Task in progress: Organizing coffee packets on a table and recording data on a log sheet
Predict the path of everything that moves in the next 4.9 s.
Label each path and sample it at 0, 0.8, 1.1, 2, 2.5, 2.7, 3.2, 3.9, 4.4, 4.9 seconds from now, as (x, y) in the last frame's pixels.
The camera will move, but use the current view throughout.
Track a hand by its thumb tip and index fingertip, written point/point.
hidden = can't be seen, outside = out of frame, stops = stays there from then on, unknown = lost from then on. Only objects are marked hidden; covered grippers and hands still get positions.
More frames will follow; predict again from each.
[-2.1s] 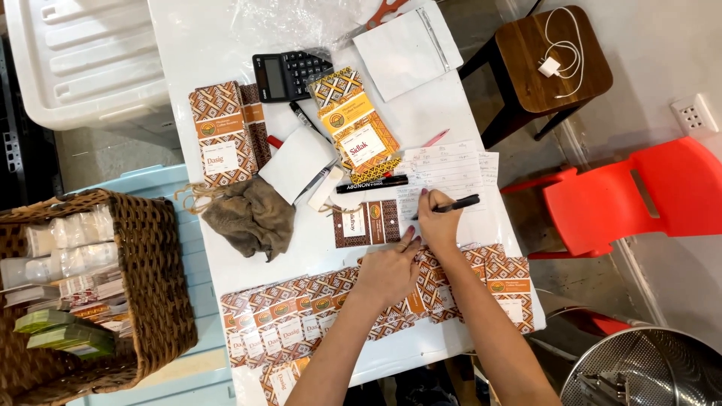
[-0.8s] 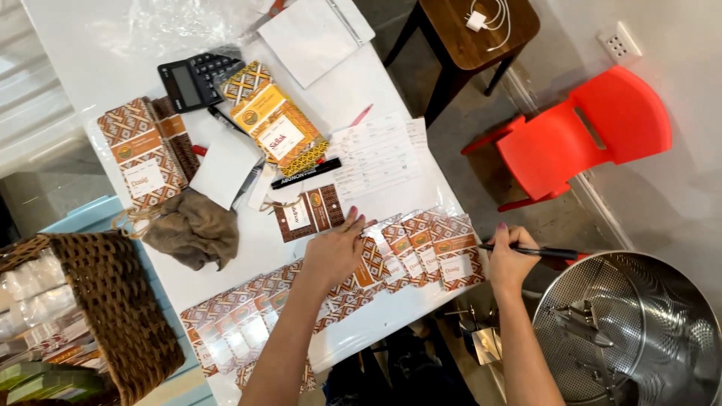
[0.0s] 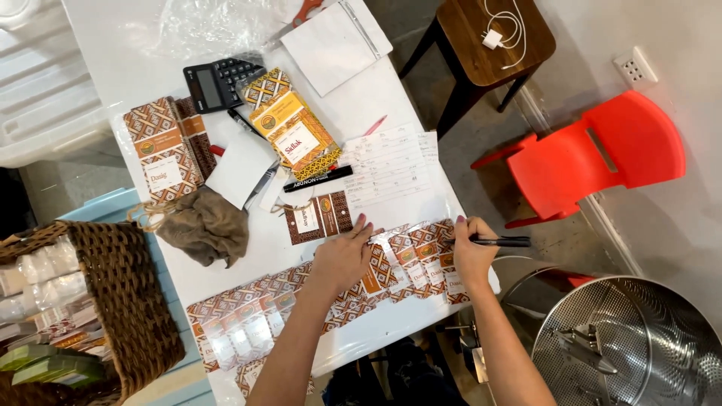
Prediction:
black ballpoint pen: (496, 241) (357, 211) (309, 219) (330, 228) stops
bunch of brown patterned coffee packets: (359, 284) (325, 303) (315, 321) (344, 358) (332, 370) (329, 376) (315, 388) outside outside outside
left hand: (366, 248)/(372, 229) (324, 263)/(332, 281) (299, 306)/(288, 304) (330, 345)/(329, 359) (314, 359)/(312, 379) (311, 363)/(302, 391) (294, 374)/(287, 402) (246, 405)/(251, 393) (201, 404)/(212, 393) outside/(199, 397)
right hand: (461, 217)/(464, 241) (359, 218)/(360, 218) (313, 223)/(321, 214) (446, 275)/(430, 265) (428, 272)/(410, 259) (417, 275)/(396, 265) (400, 278)/(376, 268) (361, 299)/(328, 291) (345, 298)/(320, 289) (325, 309)/(304, 300)

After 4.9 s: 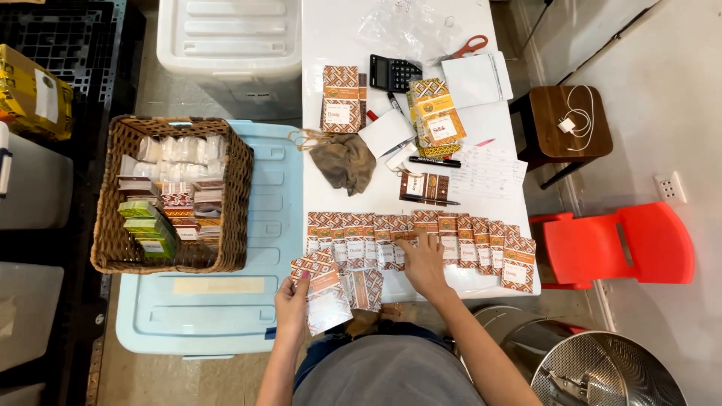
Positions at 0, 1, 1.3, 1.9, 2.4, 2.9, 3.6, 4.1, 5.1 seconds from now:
bunch of brown patterned coffee packets: (323, 292) (292, 293) (290, 292) (357, 269) (334, 260) (334, 258) (366, 247) (356, 239) (362, 231)
left hand: (306, 274)/(310, 274) (274, 276)/(278, 278) (272, 274)/(276, 275) (348, 246)/(342, 260) (327, 246)/(321, 250) (320, 240)/(311, 253) (341, 236)/(338, 238) (341, 221)/(334, 223) (367, 249)/(348, 207)
right hand: (412, 253)/(398, 242) (374, 257)/(354, 251) (372, 258)/(355, 251) (375, 258)/(378, 240) (456, 251)/(459, 243) (496, 251)/(524, 259) (388, 251)/(415, 235) (357, 243)/(387, 225) (360, 248)/(366, 216)

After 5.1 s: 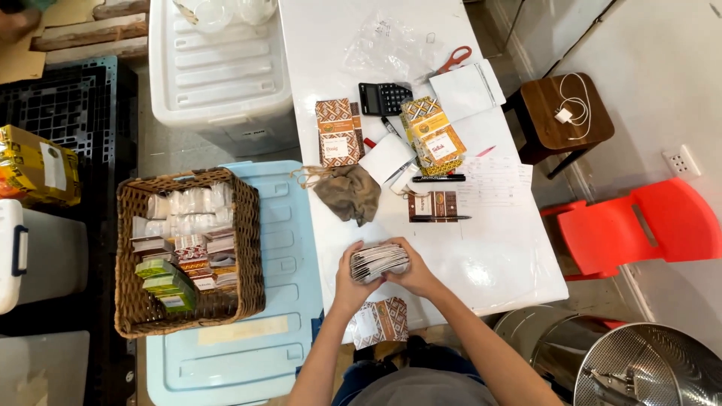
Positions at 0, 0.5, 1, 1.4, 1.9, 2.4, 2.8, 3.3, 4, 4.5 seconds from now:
left hand: (387, 280)/(362, 240) (394, 279)/(366, 243) (387, 272)/(370, 259) (389, 275)/(370, 251) (390, 286)/(372, 249) (384, 279)/(373, 252) (380, 276)/(360, 245) (392, 291)/(358, 250) (382, 285)/(344, 240) (382, 280)/(355, 254)
right hand: (380, 279)/(381, 246) (394, 251)/(375, 245) (376, 341)/(370, 306) (398, 328)/(378, 325) (394, 278)/(384, 279) (386, 308)/(419, 248) (374, 281)/(382, 239) (372, 273)/(379, 245) (361, 263)/(370, 236) (364, 264)/(370, 246)

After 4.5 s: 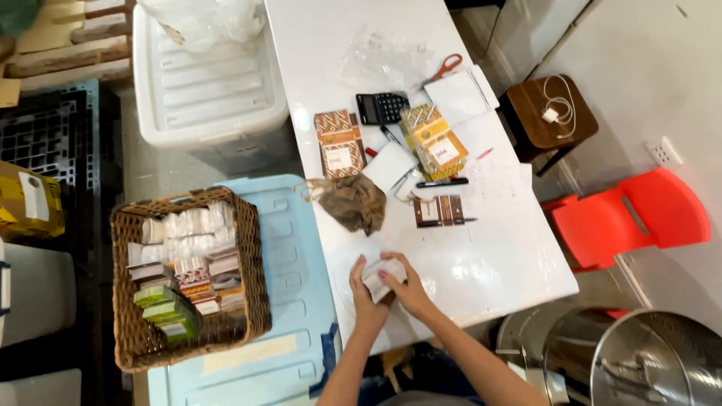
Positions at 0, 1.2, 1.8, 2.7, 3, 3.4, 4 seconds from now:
bunch of brown patterned coffee packets: (384, 277) (356, 255) (382, 277) (387, 283) (384, 282) (385, 268) (408, 260)
left hand: (396, 287)/(367, 262) (400, 329)/(382, 314) (389, 283)/(374, 267) (396, 285)/(379, 274) (394, 285)/(379, 271) (406, 272)/(378, 259) (432, 258)/(408, 242)
right hand: (379, 272)/(382, 253) (338, 252)/(352, 246) (390, 251)/(368, 255) (393, 256)/(377, 272) (422, 211)/(420, 212) (411, 201)/(406, 200) (442, 198)/(433, 191)

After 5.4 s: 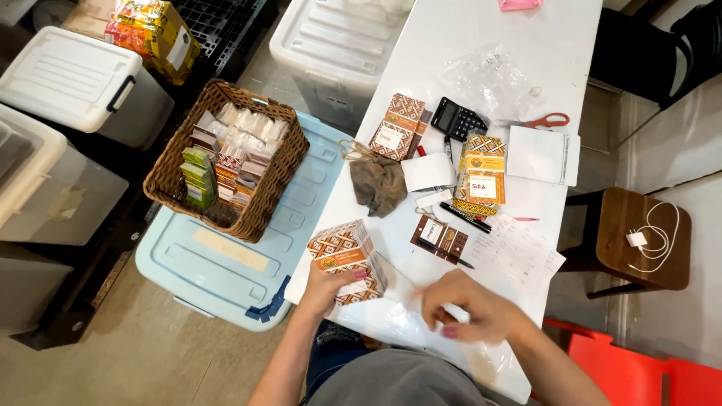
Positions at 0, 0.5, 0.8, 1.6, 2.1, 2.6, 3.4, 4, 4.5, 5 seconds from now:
bunch of brown patterned coffee packets: (347, 262) (374, 259) (383, 255) (396, 296) (373, 288) (374, 286) (375, 286) (373, 292) (365, 300) (364, 301)
crumpled brown cloth: (378, 183) (378, 183) (378, 183) (378, 183) (378, 183) (378, 183) (362, 194) (366, 219) stops
small white paper pad: (429, 171) (429, 171) (429, 171) (429, 171) (420, 171) (415, 212) (424, 215) stops
thick black marker: (465, 218) (465, 218) (465, 218) (465, 218) (465, 218) (465, 218) (465, 218) (465, 218) (471, 248) (454, 225)
small white tag with string: (434, 198) (434, 198) (434, 198) (434, 198) hidden hidden hidden (429, 242) stops
left hand: (367, 275)/(357, 253) (393, 280)/(380, 248) (405, 274)/(394, 246) (402, 315)/(384, 293) (387, 298)/(373, 280) (389, 293)/(372, 278) (388, 295)/(375, 279) (386, 299)/(372, 281) (377, 309)/(361, 285) (374, 310)/(353, 285)
right hand: (437, 330)/(436, 333) (414, 243)/(426, 197) (397, 256)/(401, 203) (407, 282)/(399, 255) (425, 195)/(415, 153) (416, 229)/(408, 190) (360, 221)/(362, 200) (440, 234)/(434, 226) (468, 259)/(464, 248) (459, 231)/(463, 224)

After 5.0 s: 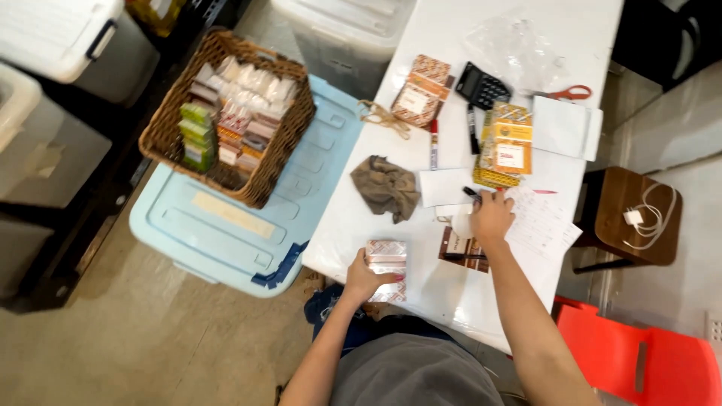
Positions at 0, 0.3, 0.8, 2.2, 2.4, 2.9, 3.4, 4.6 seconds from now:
bunch of brown patterned coffee packets: (386, 270) (385, 271) (387, 265) (381, 253) (384, 249) (383, 249) (377, 250) (311, 229)
thick black marker: (474, 196) (482, 198) (493, 193) stops
yellow patterned coffee packets: (507, 144) (507, 144) (507, 144) (512, 133) (523, 137) (508, 137) (511, 144) (511, 144)
left hand: (398, 278)/(373, 253) (401, 278)/(376, 254) (406, 272)/(379, 254) (394, 256)/(371, 244) (397, 250)/(375, 241) (385, 251)/(373, 238) (377, 252)/(368, 239) (307, 221)/(304, 216)
right hand: (477, 203)/(481, 196) (472, 206)/(481, 193) (403, 243)/(407, 228) (494, 146)/(536, 121) (511, 143)/(543, 131) (492, 148)/(522, 130) (465, 151)/(474, 142) (335, 226)/(329, 230)

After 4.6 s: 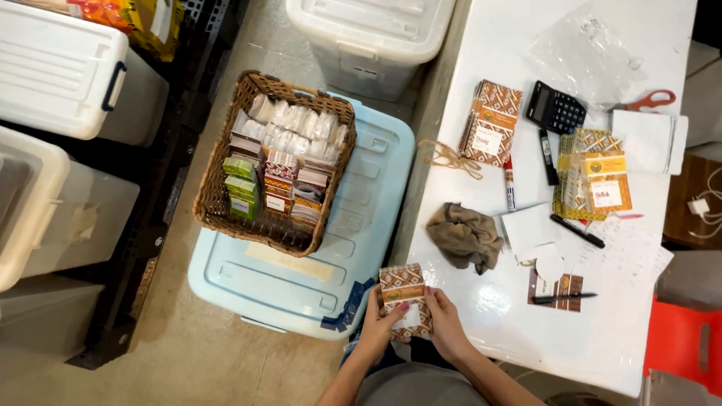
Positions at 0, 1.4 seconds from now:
bunch of brown patterned coffee packets: (405, 301) (461, 307)
left hand: (406, 301)/(393, 286) (456, 318)/(451, 290)
right hand: (427, 293)/(421, 297) (464, 319)/(467, 296)

